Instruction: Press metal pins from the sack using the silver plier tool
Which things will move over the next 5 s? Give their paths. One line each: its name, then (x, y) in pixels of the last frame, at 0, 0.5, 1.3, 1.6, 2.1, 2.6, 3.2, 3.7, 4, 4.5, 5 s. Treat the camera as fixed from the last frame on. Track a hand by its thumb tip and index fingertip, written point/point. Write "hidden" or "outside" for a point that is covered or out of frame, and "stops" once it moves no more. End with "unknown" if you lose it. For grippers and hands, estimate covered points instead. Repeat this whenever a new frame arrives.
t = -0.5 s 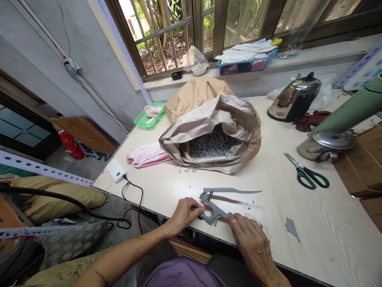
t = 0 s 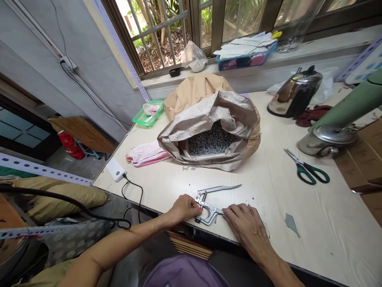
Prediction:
silver plier tool: (212, 203) (212, 206) (212, 207) (218, 208) (218, 210) (200, 191) (203, 189) (209, 200) (211, 208) (211, 201) (209, 199)
small metal pin: hidden hidden hidden hidden hidden hidden hidden hidden hidden (194, 165) (198, 204)
left hand: (199, 211)/(197, 215) (198, 214)/(194, 216) (199, 211)/(193, 215) (221, 222)/(219, 193) (221, 213)/(214, 208) (200, 198)/(198, 201) (186, 156)/(187, 159) (196, 152)/(197, 155) (197, 152)/(199, 152) (193, 168)/(195, 165) (199, 204)/(196, 205)
right hand: (228, 212)/(225, 212) (222, 214)/(223, 185) (222, 211)/(221, 190) (224, 214)/(221, 194) (225, 208)/(225, 213) (221, 187)/(218, 188) (226, 184)/(222, 184) (233, 192)/(229, 192) (232, 198)/(228, 193) (222, 208)/(217, 209) (225, 212)/(212, 205)

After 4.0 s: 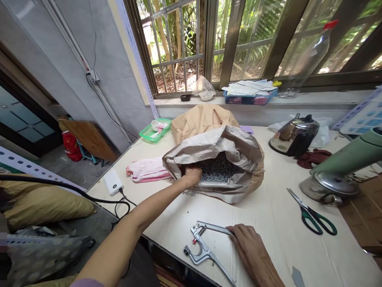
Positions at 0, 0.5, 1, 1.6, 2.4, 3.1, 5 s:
silver plier tool: (207, 243) (208, 235) (206, 232) (206, 234) (203, 238) (206, 243) (201, 235)
small metal pin: hidden (194, 191) (193, 237) (190, 240) (189, 245) hidden hidden
left hand: (197, 176)/(199, 176) (193, 194)/(194, 191) (194, 237)/(191, 238) (191, 241)/(188, 245) (188, 248)/(183, 254) (205, 262)/(207, 225) (197, 178)/(200, 178)
right hand: (230, 235)/(226, 228) (219, 247)/(213, 247) (222, 252)/(208, 241) (222, 254)/(206, 241) (207, 253)/(208, 221) (209, 246)/(209, 223) (225, 228)/(220, 226)

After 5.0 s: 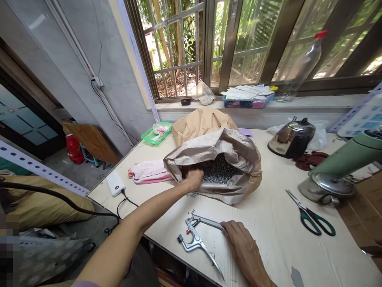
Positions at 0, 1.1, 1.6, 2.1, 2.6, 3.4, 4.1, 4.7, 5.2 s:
silver plier tool: (201, 236) (195, 241) (195, 241) (199, 237) (199, 237) (195, 238) (194, 240) (202, 239) (201, 234)
small metal pin: hidden (190, 217) (187, 218) (183, 225) (182, 239) (180, 243) hidden hidden hidden
left hand: (196, 180)/(200, 180) (186, 218)/(187, 218) (188, 217)/(184, 218) (183, 228)/(181, 228) (180, 240)/(181, 242) (177, 246)/(176, 249) (180, 242)/(178, 240) (202, 249)/(198, 232) (200, 247)/(198, 223)
right hand: (224, 229)/(219, 228) (196, 221)/(195, 216) (193, 213)/(193, 211) (200, 239)/(202, 235) (208, 250)/(200, 247) (197, 251)/(201, 217) (203, 247)/(201, 220) (211, 240)/(209, 235) (208, 237)/(205, 234)

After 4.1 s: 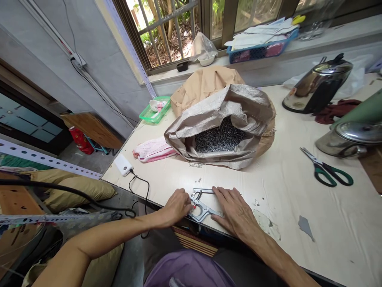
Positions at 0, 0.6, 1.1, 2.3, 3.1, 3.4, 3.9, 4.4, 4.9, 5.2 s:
silver plier tool: (206, 204) (214, 203) (212, 199) hidden (233, 203) (232, 203) (232, 203) (232, 203) (228, 200) (221, 200)
small metal pin: hidden hidden hidden hidden hidden hidden (209, 148) (182, 175) (208, 200) (205, 204)
left hand: (193, 206)/(191, 205) (214, 210)/(209, 197) (212, 209)/(209, 189) (206, 150)/(208, 152) (210, 150)/(209, 152) (209, 146)/(210, 150) (209, 148)/(207, 151) (183, 174)/(181, 173) (208, 201)/(208, 199) (204, 206)/(203, 207)
right hand: (215, 208)/(211, 187) (223, 202)/(220, 198) (219, 200)/(217, 198) unknown

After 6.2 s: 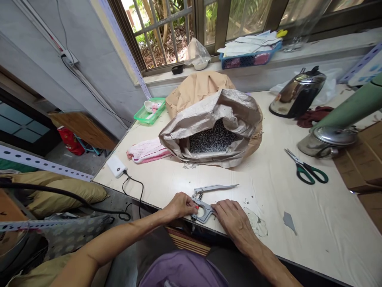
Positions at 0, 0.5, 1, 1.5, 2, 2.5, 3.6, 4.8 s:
silver plier tool: (209, 203) (208, 205) (208, 206) (208, 205) (214, 207) (217, 207) (231, 192) (228, 186)
left hand: (196, 211)/(194, 213) (196, 214)/(193, 215) (195, 212)/(191, 217) (194, 211)/(191, 216) (214, 218)/(216, 194) (215, 211)/(210, 206) (200, 208)/(201, 208) (183, 174)/(188, 173)
right hand: (217, 209)/(212, 208) (214, 209)/(211, 186) (215, 209)/(213, 189) (216, 209)/(211, 192) (218, 209)/(215, 191) (225, 206)/(225, 210) (242, 206)/(239, 203) (198, 168)/(197, 166)

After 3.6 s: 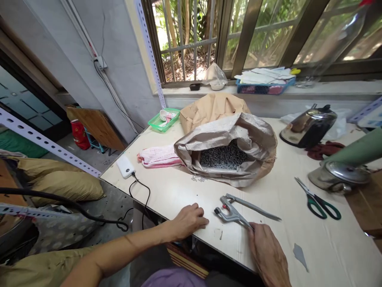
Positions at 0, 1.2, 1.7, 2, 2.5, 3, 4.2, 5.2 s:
small bunch of metal pins: (198, 179) (198, 180) (195, 180) (193, 182) hidden hidden (178, 178) hidden
left hand: (204, 224)/(204, 223) (189, 185)/(194, 185) (183, 187)/(192, 189) (193, 181)/(192, 181) (192, 182)/(193, 182) (187, 181)/(189, 180) (183, 170)/(181, 175) (181, 194)/(185, 194)
right hand: (249, 228)/(246, 225) (204, 182)/(204, 180) (212, 182)/(207, 182) (204, 182)/(202, 183) (215, 189)/(213, 192) (201, 179)/(196, 179) unknown

